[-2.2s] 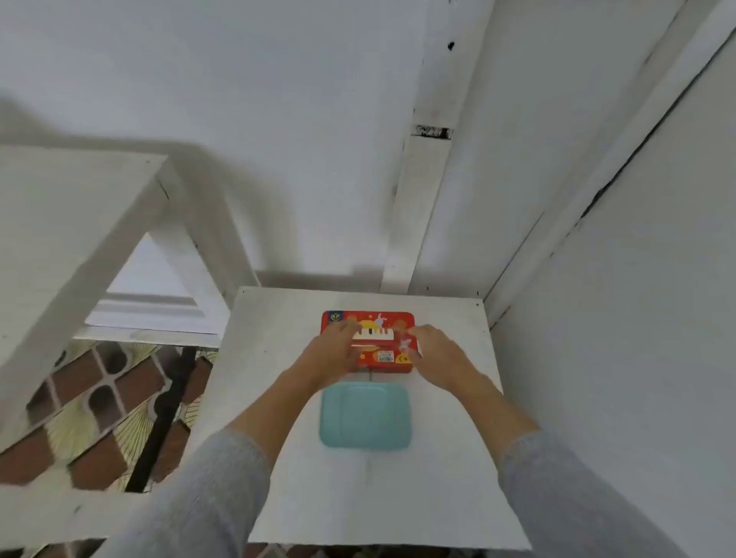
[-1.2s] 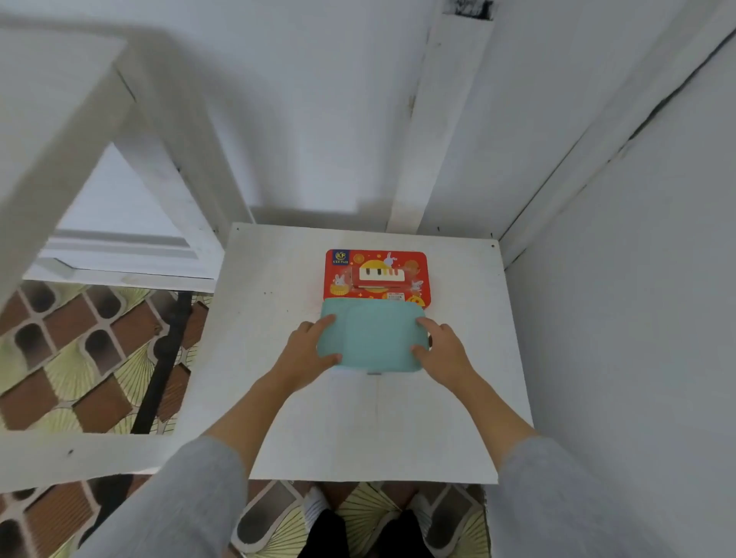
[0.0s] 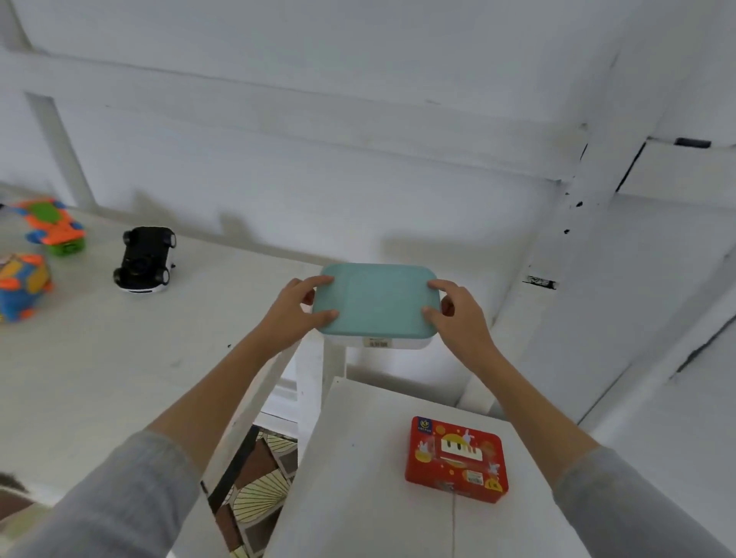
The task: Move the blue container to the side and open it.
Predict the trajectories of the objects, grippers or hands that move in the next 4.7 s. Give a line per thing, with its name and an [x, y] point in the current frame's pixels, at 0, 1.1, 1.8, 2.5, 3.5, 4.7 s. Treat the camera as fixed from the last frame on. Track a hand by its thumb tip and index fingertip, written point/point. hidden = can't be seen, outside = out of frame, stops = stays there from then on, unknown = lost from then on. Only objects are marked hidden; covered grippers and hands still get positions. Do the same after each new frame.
teal container lid: [377, 299] [169, 305] [174, 317] [153, 309] [128, 289] [180, 245]
clear plastic container: [377, 338] [187, 346] [198, 367] [197, 358] [199, 345] [205, 331]
left hand: [333, 313]/[332, 280] [163, 300]/[159, 296] [135, 370]/[148, 338] [157, 369]/[168, 305] [158, 368]/[171, 311] [158, 363]/[171, 320]
right hand: [427, 302]/[428, 279] [196, 328]/[211, 315] [237, 313]/[233, 308] [123, 354]/[172, 327] [128, 310]/[138, 314] [237, 237]/[215, 214]

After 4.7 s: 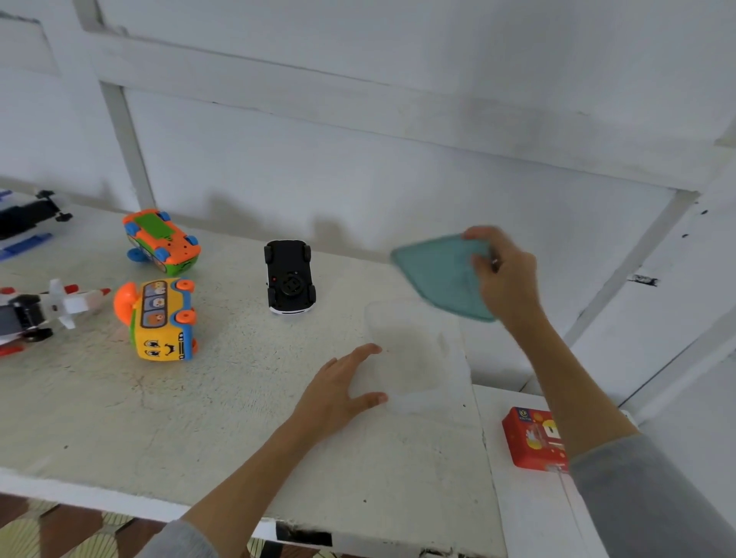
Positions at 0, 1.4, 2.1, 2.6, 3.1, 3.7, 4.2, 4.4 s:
teal container lid: [451, 276] [444, 426] [383, 424] stops
clear plastic container: [412, 354] [413, 338] [389, 349] [382, 353] [390, 347] stops
left hand: [386, 392]/[379, 346] [394, 328]/[387, 335] [345, 390]/[358, 324] [330, 389]/[350, 343] [336, 380]/[347, 348] [370, 346]/[371, 317] [539, 365]/[544, 333] [608, 380]/[607, 350]
right hand: [480, 262]/[464, 240] [485, 394]/[485, 365] [420, 388]/[430, 326] [416, 386]/[423, 356] [436, 408]/[441, 379] [433, 356]/[436, 328] [574, 365]/[577, 340] [648, 392]/[647, 368]

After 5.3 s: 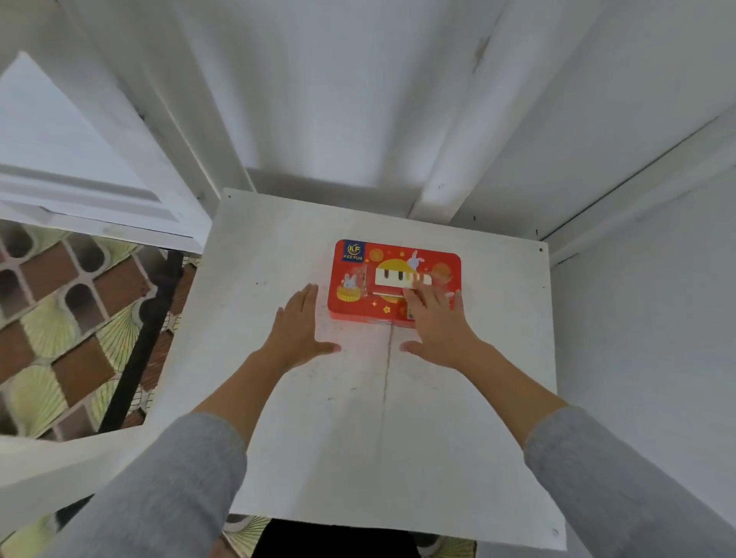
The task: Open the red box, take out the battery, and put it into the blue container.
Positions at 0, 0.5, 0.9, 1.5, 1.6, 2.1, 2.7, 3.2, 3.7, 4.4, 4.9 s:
red tin lid: [396, 282] [394, 280] [395, 280] [396, 255] [399, 250] [382, 244] [393, 341] [380, 375] stops
bunch of mixed batteries: hidden hidden hidden hidden hidden hidden hidden hidden hidden [378, 274] [362, 265]
left hand: [342, 344]/[316, 283] [367, 306]/[329, 268] [355, 312]/[330, 274] [360, 285]/[339, 230] [353, 274]/[342, 229] [320, 260]/[311, 232] [317, 330]/[313, 308] [330, 359]/[328, 355] [330, 321]/[330, 307] [372, 277]/[377, 267] [358, 275]/[372, 257]
right hand: [395, 338]/[403, 283] [385, 324]/[384, 245] [391, 320]/[381, 247] [394, 303]/[382, 221] [394, 299]/[386, 213] [429, 274]/[425, 235] [458, 321]/[487, 325] [439, 363]/[445, 347] [459, 327]/[458, 317] [409, 285]/[403, 277] [411, 286]/[408, 274]

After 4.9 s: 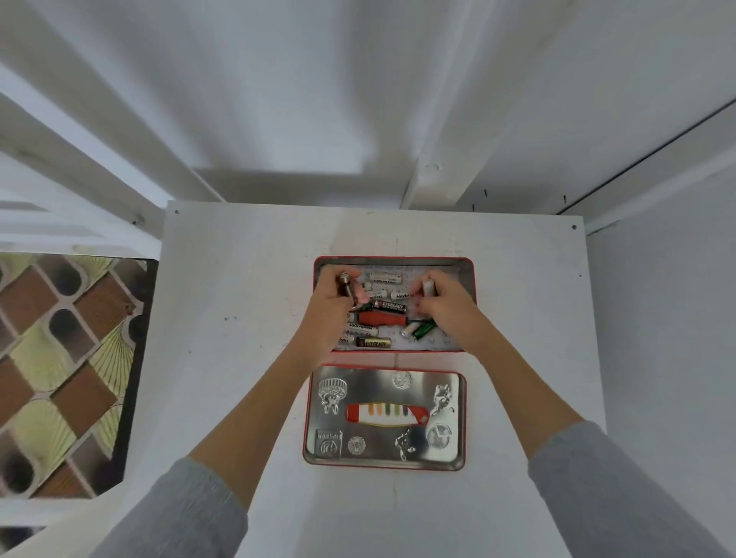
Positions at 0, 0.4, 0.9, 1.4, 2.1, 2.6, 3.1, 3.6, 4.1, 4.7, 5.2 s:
bunch of mixed batteries: [348, 288] [365, 290] [382, 290] [354, 308] [379, 278] [299, 296] [293, 294] [397, 316] [411, 317] [400, 310] [379, 300]
bunch of mostly white batteries: [428, 288] [396, 304] [444, 306] [405, 292] [445, 300] [383, 287] [416, 292] [453, 298] [475, 315] [459, 313] [458, 314]
left hand: [346, 299]/[360, 277] [369, 297]/[376, 288] [390, 287]/[383, 284] [372, 283]/[361, 287] [387, 274]/[386, 270] [307, 278]/[327, 264] [321, 263]/[307, 285] [410, 328]/[419, 322] [415, 317]/[408, 308] [405, 319]/[400, 297] [392, 308]/[385, 308]
right hand: [414, 304]/[409, 292] [392, 311]/[391, 297] [431, 284]/[427, 291] [397, 294]/[404, 283] [438, 284]/[424, 266] [356, 298]/[356, 293] [351, 297]/[356, 288] [439, 276]/[423, 260] [459, 276]/[454, 279] [437, 273]/[438, 277] [435, 282]/[432, 278]

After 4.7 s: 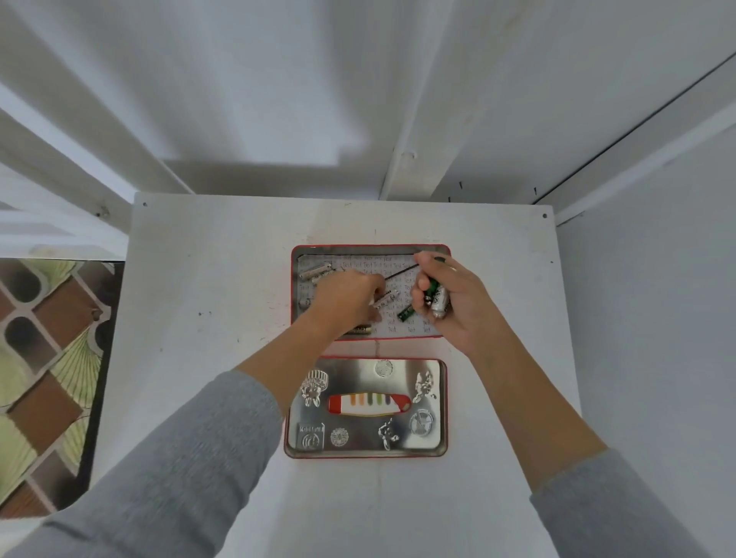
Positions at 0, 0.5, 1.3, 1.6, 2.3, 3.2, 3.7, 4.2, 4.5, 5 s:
bunch of mixed batteries: [379, 299] [358, 287] [276, 285] [241, 309] [403, 295] [265, 290] [274, 280] [238, 301] [208, 349] [229, 363]
bunch of mostly white batteries: [437, 296] [437, 297] [365, 271] [340, 278] [473, 276] [348, 289] [351, 270] [374, 276] [347, 282] [315, 294]
single white battery: hidden hidden hidden hidden hidden hidden [260, 351] [260, 351] [260, 351] [227, 360]
left hand: [385, 308]/[379, 286] [371, 295]/[365, 295] [296, 286]/[303, 272] [266, 288]/[252, 291] [421, 308]/[417, 292] [281, 263]/[292, 247] [297, 266]/[290, 253] [257, 278]/[243, 282] [236, 334]/[224, 341] [256, 353]/[231, 348]
right hand: [415, 257]/[416, 260] [414, 266]/[411, 262] [340, 279]/[335, 271] [329, 278]/[323, 267] [461, 247]/[447, 241] [329, 294]/[324, 292] [333, 281]/[330, 268] [353, 276]/[350, 257] [326, 279]/[317, 256] [286, 292]/[281, 268]

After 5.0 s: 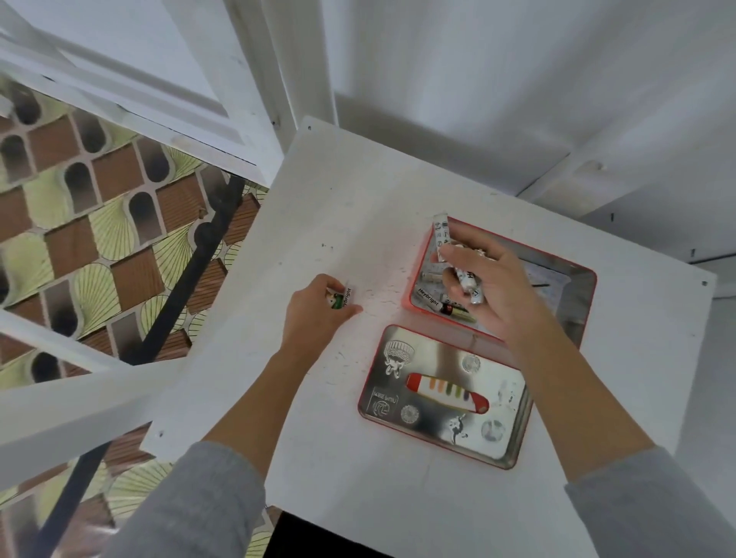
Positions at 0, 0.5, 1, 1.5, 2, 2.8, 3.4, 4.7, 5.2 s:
bunch of mixed batteries: [335, 299] [333, 289] [440, 267] [527, 290] [544, 309] [507, 241] [411, 218] hidden hidden
bunch of mostly white batteries: [460, 267] [507, 278] [612, 320] [670, 357] [687, 363] [617, 325] [480, 306] hidden hidden
single white battery: [348, 296] [357, 272] [488, 246] hidden hidden hidden hidden hidden hidden
left hand: [361, 301]/[341, 287] [356, 272]/[357, 278] [460, 242]/[481, 235] [544, 317]/[547, 299] [549, 327]/[536, 320] [530, 254]/[520, 257] [434, 222]/[427, 227] unknown
right hand: [439, 254]/[431, 230] [487, 261]/[481, 256] [608, 287]/[588, 268] [666, 319]/[656, 305] [681, 330]/[670, 314] [582, 305]/[591, 301] [465, 308]/[469, 292] unknown

